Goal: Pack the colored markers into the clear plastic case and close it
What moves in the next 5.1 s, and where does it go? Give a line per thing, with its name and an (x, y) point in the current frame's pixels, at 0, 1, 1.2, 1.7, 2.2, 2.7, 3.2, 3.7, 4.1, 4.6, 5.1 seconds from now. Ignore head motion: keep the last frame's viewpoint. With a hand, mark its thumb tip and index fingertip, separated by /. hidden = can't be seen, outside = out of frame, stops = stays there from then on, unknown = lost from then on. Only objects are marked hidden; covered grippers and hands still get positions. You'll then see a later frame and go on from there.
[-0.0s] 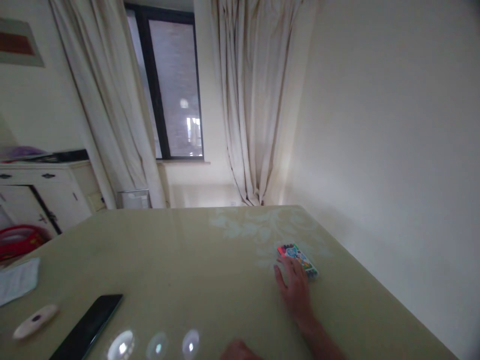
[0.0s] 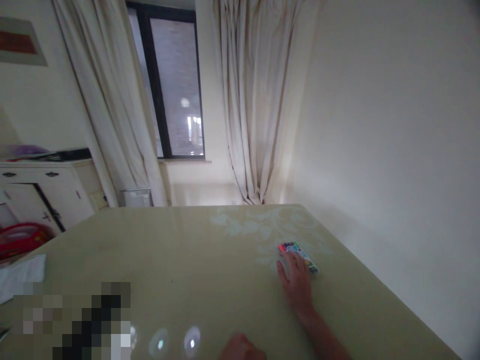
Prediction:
clear plastic marker case: (299, 257) (256, 275) (239, 277) (218, 284) (222, 304) (221, 294) (223, 296) (233, 299) (247, 307) (270, 322) (269, 320)
bright green marker: hidden hidden hidden hidden hidden hidden hidden (213, 274) (219, 285) (239, 326) (239, 332)
brown marker: hidden hidden hidden hidden hidden hidden hidden (216, 281) (225, 286) hidden hidden
dark green marker: hidden hidden hidden hidden hidden hidden hidden (218, 288) (228, 295) hidden hidden
dark blue marker: hidden hidden hidden hidden hidden hidden hidden (222, 292) (234, 299) hidden hidden
purple marker: hidden hidden hidden hidden hidden hidden hidden (224, 295) (237, 304) hidden hidden
orange marker: hidden hidden hidden hidden hidden hidden hidden (229, 299) (242, 306) hidden hidden
black marker: hidden hidden hidden hidden hidden hidden hidden (237, 304) (250, 310) hidden hidden
yellow marker: hidden hidden hidden hidden hidden hidden hidden (241, 305) (256, 311) (282, 319) (281, 317)
light blue marker: hidden hidden hidden hidden hidden hidden hidden (246, 307) (262, 313) (288, 320) (287, 318)
magenta marker: hidden hidden hidden hidden hidden hidden hidden (251, 308) (268, 317) (294, 320) (293, 319)
red marker: hidden hidden hidden hidden hidden hidden hidden (254, 308) (271, 313) (297, 320) (297, 320)
navy marker: hidden hidden hidden hidden hidden hidden hidden (258, 309) (276, 313) (303, 320) (301, 318)
left hand: outside (234, 299)/(236, 289) (236, 301)/(232, 279) (220, 304)/(221, 278) (232, 318)/(234, 294) (226, 306)/(230, 290) (223, 306)/(228, 284) unknown
right hand: (281, 264)/(280, 256) (251, 288)/(259, 268) (239, 291)/(240, 277) (230, 296)/(223, 279) (226, 303)/(222, 298) (244, 287)/(240, 277) (247, 278)/(249, 266) (267, 271)/(266, 262) (267, 269)/(262, 266) (239, 286)/(238, 299) (237, 288)/(237, 298)

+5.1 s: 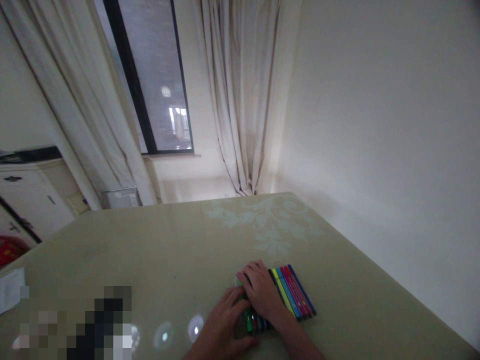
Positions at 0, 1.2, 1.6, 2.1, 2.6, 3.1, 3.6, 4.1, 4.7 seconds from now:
bright green marker: (247, 310) (242, 282) (194, 266) (173, 281) stops
brown marker: hidden (244, 284) (196, 268) (182, 284) stops
dark green marker: hidden hidden (256, 298) (256, 298) (256, 298) (250, 284) (211, 268) (191, 269) (186, 282)
dark blue marker: hidden hidden (261, 302) (261, 302) (261, 302) (252, 286) (214, 267) (198, 265) (195, 275)
left hand: (253, 348)/(257, 306) (242, 305)/(242, 275) (193, 277)/(196, 266) (216, 284)/(216, 269) (249, 325)/(244, 283) (244, 314)/(241, 276) (208, 282)/(208, 267) (196, 282)/(201, 269) (248, 321)/(250, 298)
right hand: (239, 273)/(240, 281) (249, 263)/(247, 272) (255, 260)/(252, 266) (249, 267)/(249, 271) (250, 259)/(252, 268) (259, 253)/(260, 270) (260, 253)/(253, 259) (252, 264)/(251, 269) (256, 257)/(256, 263)

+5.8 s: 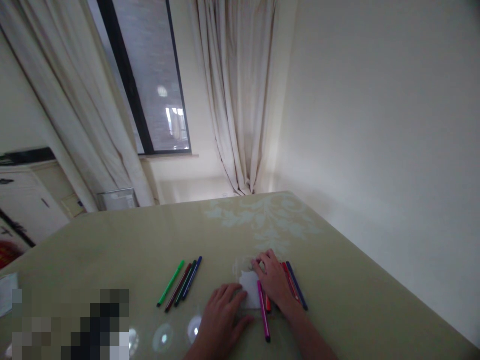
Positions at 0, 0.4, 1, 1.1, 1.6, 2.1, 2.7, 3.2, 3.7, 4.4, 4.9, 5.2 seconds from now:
purple marker: (264, 311) (263, 308) (248, 289) (241, 289) (243, 276) (203, 269) (183, 278) stops
orange marker: (269, 301) (283, 313) (256, 308) (248, 310) (244, 285) (207, 272) (184, 286) stops
black marker: hidden hidden (271, 285) (271, 285) (271, 285) (271, 285) (271, 285) (270, 289) (241, 289) (198, 268) (189, 287) (189, 287)
yellow marker: hidden hidden (277, 288) (277, 288) (277, 288) (277, 288) (277, 288) (276, 292) (242, 291) (201, 272) (192, 289) (192, 289)
left hand: (248, 318)/(249, 295) (247, 317)/(248, 295) (241, 309)/(246, 287) (246, 309)/(242, 280) (231, 300)/(236, 276) (195, 286)/(204, 266) (236, 305)/(238, 283) (249, 320)/(250, 295) (237, 301)/(240, 275) (212, 285)/(211, 273) (250, 323)/(254, 297) (252, 322)/(254, 296)
right hand: (255, 260)/(256, 266) (256, 270)/(264, 281) (248, 266)/(247, 272) (241, 271)/(240, 274) (239, 276)/(236, 274) (262, 253)/(258, 251) (263, 256)/(263, 266) (260, 254)/(266, 266) (240, 266)/(241, 278) (265, 257)/(266, 264) (263, 252)/(268, 263) (264, 253)/(271, 268)

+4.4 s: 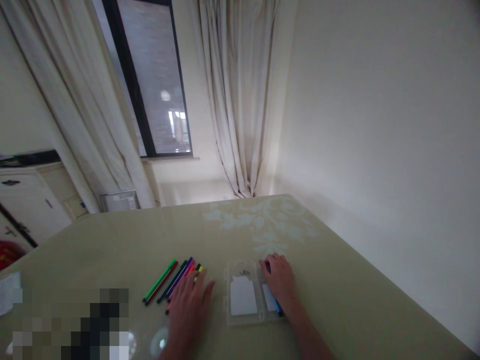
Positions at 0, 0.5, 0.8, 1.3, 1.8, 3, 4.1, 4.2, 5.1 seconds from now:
black marker: (196, 270) (186, 291) stops
yellow marker: (199, 274) (188, 303) stops
light blue marker: (278, 307) (278, 307) (278, 307) (264, 358) (252, 356) outside stops
magenta marker: (281, 288) (281, 288) (281, 288) (260, 317) hidden outside stops
left hand: (210, 287)/(209, 275) (247, 326)/(251, 300) (248, 325)/(251, 299) (250, 322)/(245, 282) (232, 296)/(237, 271) (249, 326)/(251, 303) stops
right hand: (263, 260)/(264, 267) (260, 255)/(265, 265) (262, 255)/(268, 271) (265, 251)/(265, 269) (254, 261)/(249, 271) (270, 259)/(272, 263) (267, 255)/(270, 261) stops

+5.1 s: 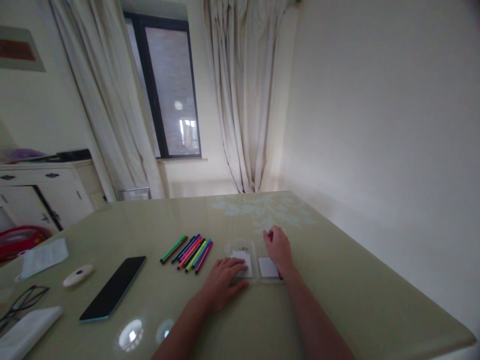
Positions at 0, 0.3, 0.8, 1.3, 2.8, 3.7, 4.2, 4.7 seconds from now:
red marker: hidden (280, 260) (248, 262) (218, 247) (220, 257) (217, 267) stops
navy marker: hidden (283, 262) (249, 259) hidden (210, 243) (214, 252) (221, 252) (211, 248)
left hand: (246, 283)/(249, 268) (246, 283)/(249, 268) (246, 271)/(249, 253) (211, 255)/(217, 246) (221, 259)/(222, 261) (209, 255)/(207, 258) (224, 255)/(222, 258) (207, 251)/(210, 251)
right hand: (265, 230)/(268, 237) (278, 218)/(280, 229) (258, 228)/(255, 242) (251, 237)/(251, 236) (246, 240)/(244, 242) (237, 248)/(232, 241) (227, 255)/(224, 254) (254, 238)/(249, 238)

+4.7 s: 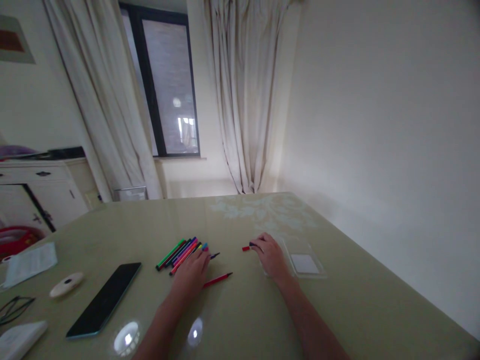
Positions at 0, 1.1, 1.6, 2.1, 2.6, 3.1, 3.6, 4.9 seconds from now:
yellow marker: (198, 249) (198, 249) (198, 249) (198, 249) (198, 249) (198, 249) (198, 249) (225, 258)
light blue marker: (205, 247) (205, 247) (205, 247) (205, 247) (204, 256) (225, 258) (207, 263) hidden
magenta marker: hidden (215, 257) (194, 250) (210, 265) (211, 280) stops
magenta marker cap: hidden (223, 253) (260, 235) (238, 252) stops
light blue marker cap: hidden hidden (205, 246) (205, 246) (209, 249) (231, 256) (247, 246) hidden
yellow marker cap: hidden hidden hidden (201, 246) (201, 246) (201, 246) (201, 246) (234, 255)
left hand: (206, 257)/(210, 257) (212, 260)/(213, 263) (198, 251)/(201, 252) (212, 265)/(211, 268) (204, 260)/(202, 260) (223, 261)/(226, 263) (207, 262)/(206, 264) (219, 258)/(219, 268)
right hand: (256, 243)/(251, 243) (235, 256)/(231, 245) (255, 237)/(252, 237) (239, 253)/(238, 254) (237, 251)/(235, 250) (229, 260)/(228, 256) (249, 246)/(246, 246) (236, 252)/(236, 255)

